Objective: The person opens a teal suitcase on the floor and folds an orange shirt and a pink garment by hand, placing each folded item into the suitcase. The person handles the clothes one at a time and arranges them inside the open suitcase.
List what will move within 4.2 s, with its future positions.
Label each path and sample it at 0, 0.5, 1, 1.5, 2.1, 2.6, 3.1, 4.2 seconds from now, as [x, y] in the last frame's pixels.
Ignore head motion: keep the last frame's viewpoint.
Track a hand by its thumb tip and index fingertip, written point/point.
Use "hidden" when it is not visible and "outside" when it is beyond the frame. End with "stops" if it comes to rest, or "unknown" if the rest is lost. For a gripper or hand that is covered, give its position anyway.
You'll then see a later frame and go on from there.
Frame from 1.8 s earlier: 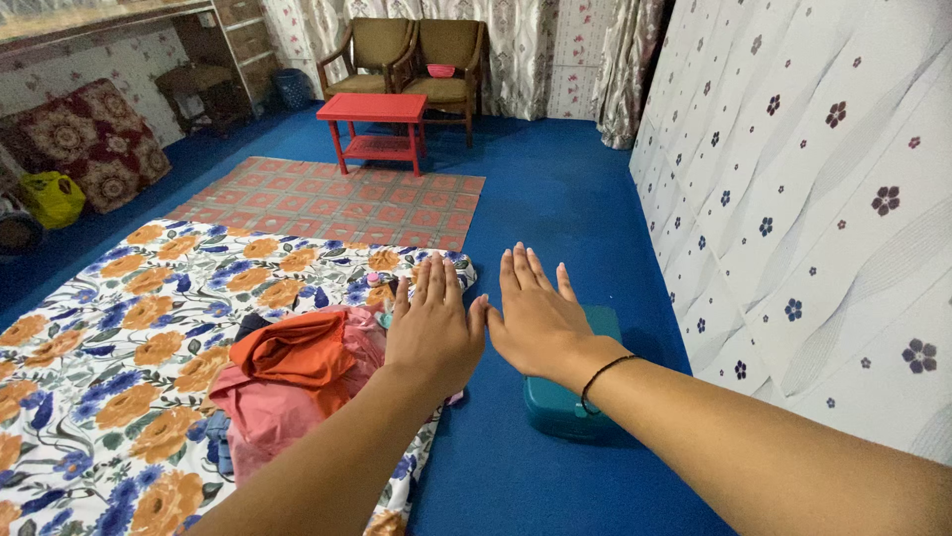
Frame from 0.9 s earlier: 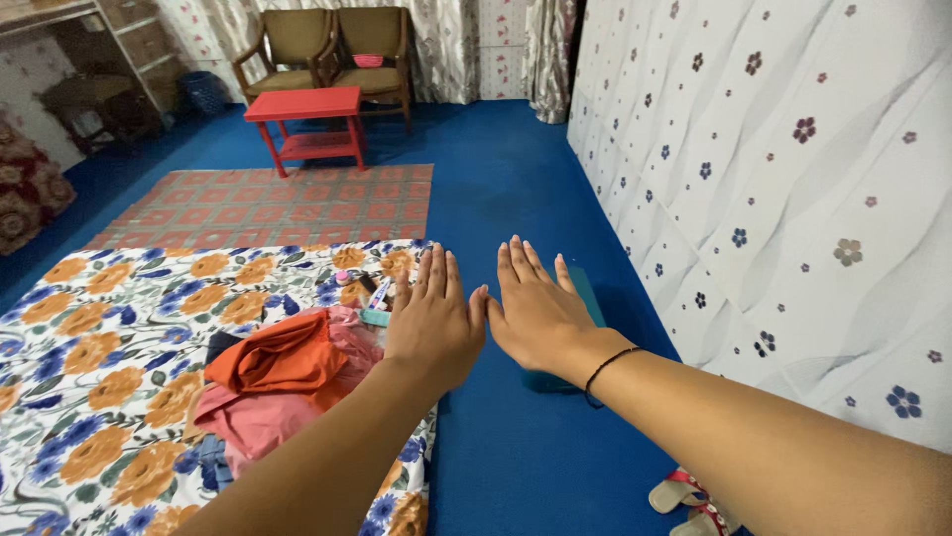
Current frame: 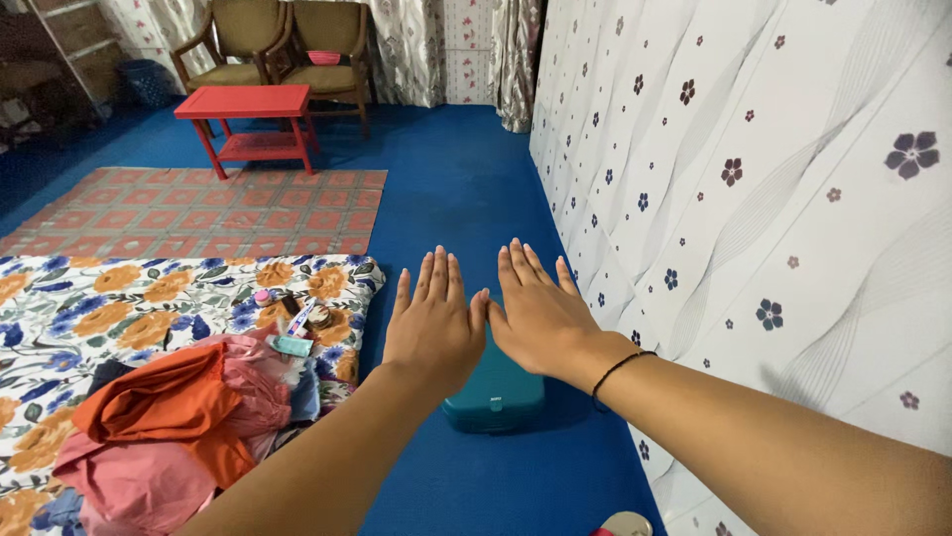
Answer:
left hand: [480, 296]/[447, 258] [480, 264]/[452, 233] [459, 240]/[445, 210] [470, 261]/[451, 234] [493, 305]/[475, 282] [499, 308]/[481, 288] [507, 296]/[490, 276] [480, 289]/[468, 274]
right hand: [492, 303]/[509, 249] [490, 270]/[508, 227] [468, 246]/[490, 213] [475, 264]/[491, 235] [498, 307]/[505, 280] [505, 308]/[508, 284] [512, 298]/[513, 274] [485, 290]/[490, 270]

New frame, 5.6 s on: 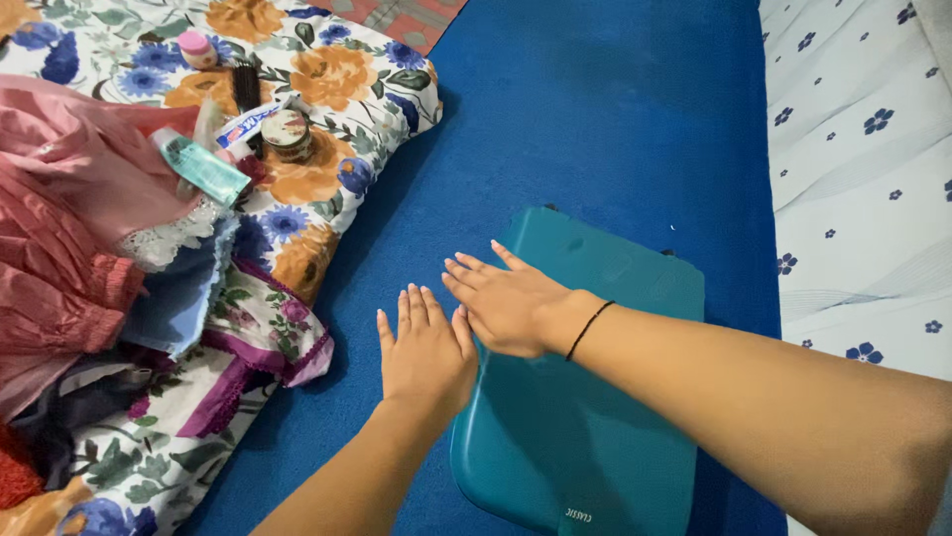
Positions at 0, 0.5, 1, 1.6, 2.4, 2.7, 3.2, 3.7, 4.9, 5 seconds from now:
left hand: [458, 317]/[421, 290] [470, 303]/[432, 293] [472, 285]/[439, 293] [473, 317]/[472, 341] [458, 331]/[459, 344] [453, 333]/[450, 347] [457, 335]/[449, 352] [454, 335]/[450, 353] [455, 341]/[455, 359] [453, 344]/[458, 360]
right hand: [469, 316]/[450, 277] [479, 303]/[459, 276] [483, 287]/[467, 268] [480, 323]/[474, 320] [481, 343]/[480, 345] [476, 353]/[474, 352] [476, 355]/[473, 354] [480, 359]/[471, 356] stops

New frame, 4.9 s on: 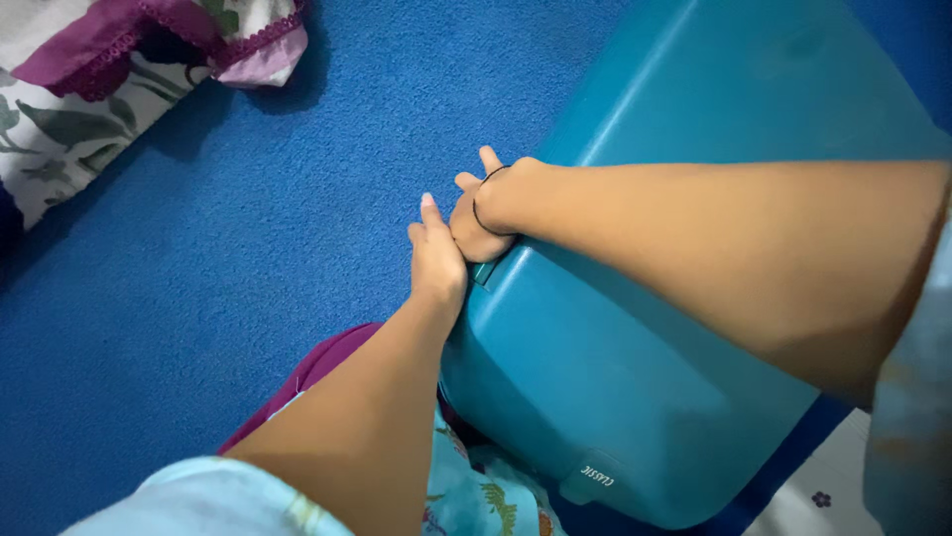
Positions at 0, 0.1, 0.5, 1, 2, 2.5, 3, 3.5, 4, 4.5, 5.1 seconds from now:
teal hard-shell suitcase: [684, 261] [684, 261] [684, 261] [684, 261] [655, 298] [673, 243] [655, 254] [658, 251] [650, 240] [602, 261] [602, 261]
left hand: [424, 203]/[432, 226] [425, 206]/[439, 228] [454, 219]/[483, 227] [488, 200]/[501, 228] [497, 148]/[508, 187] [494, 135]/[483, 169] [518, 134]/[529, 179] [513, 135]/[523, 168] [484, 107]/[475, 177] [580, 69]/outside outside
right hand: [469, 249]/[458, 231] [463, 255]/[448, 234] [478, 213]/[481, 198] [486, 230]/[492, 222] [752, 416]/[706, 401] [754, 378]/[690, 362] [766, 361]/[690, 341] [768, 364]/[704, 350] [774, 381]/[703, 355] [768, 269]/[859, 251] outside

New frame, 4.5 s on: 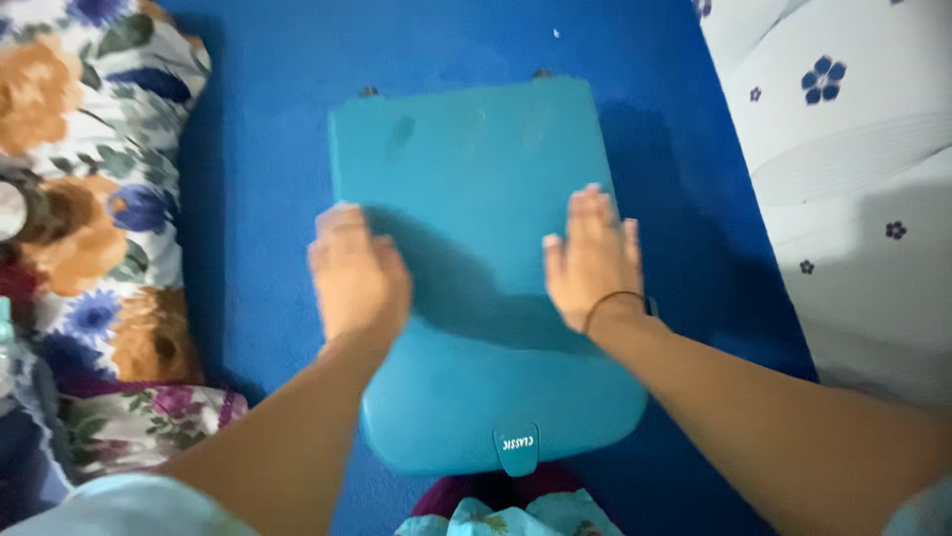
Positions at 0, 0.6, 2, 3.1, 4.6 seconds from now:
left hand: [382, 247]/[355, 217] [470, 201]/[430, 129] [25, 402]/outside unknown
right hand: [557, 242]/[585, 195] [487, 218]/[477, 113] [129, 394]/outside unknown

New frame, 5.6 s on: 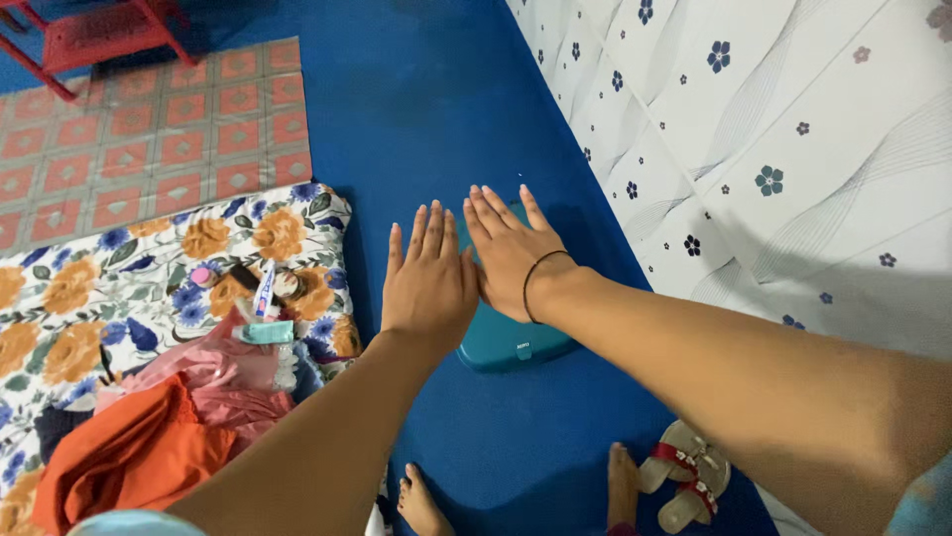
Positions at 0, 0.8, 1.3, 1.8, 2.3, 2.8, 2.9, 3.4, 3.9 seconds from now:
teal hard-shell suitcase: [509, 298] [509, 298] [509, 298] [492, 285] [494, 286] [492, 302] [493, 295] [491, 283] [472, 266]
left hand: [468, 254]/[446, 213] [483, 270]/[465, 234] [488, 302]/[478, 270] [497, 356]/[488, 308] [479, 340]/[489, 314] [474, 326]/[477, 294] [472, 330]/[472, 296] [459, 290]/[450, 252] [418, 241]/[433, 210]
right hand: [478, 267]/[475, 204] [492, 278]/[489, 224] [492, 306]/[487, 264] [503, 350]/[493, 306] [506, 342]/[498, 318] [499, 299]/[494, 284] [500, 278]/[496, 265] [504, 239]/[497, 234] [491, 184]/[490, 182]

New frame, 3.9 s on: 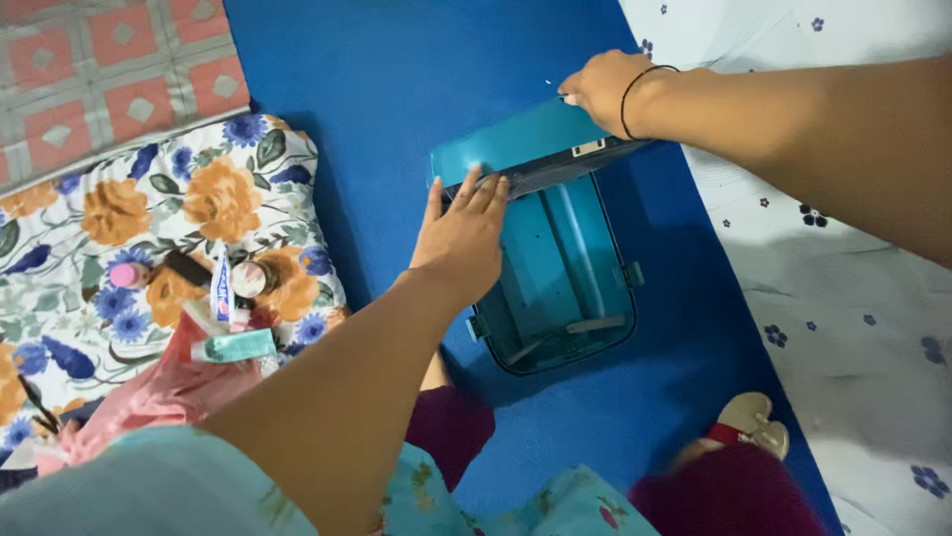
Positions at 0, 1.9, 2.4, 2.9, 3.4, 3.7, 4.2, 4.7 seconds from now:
teal hard-shell suitcase: [547, 231] hidden hidden [537, 160] stops
left hand: [488, 241]/[499, 178] [463, 229]/[441, 205] [484, 231]/[463, 210] [494, 199]/[467, 175] [517, 122]/[478, 71] [521, 115]/[484, 44] [651, 206]/[567, 112] outside/[718, 419]

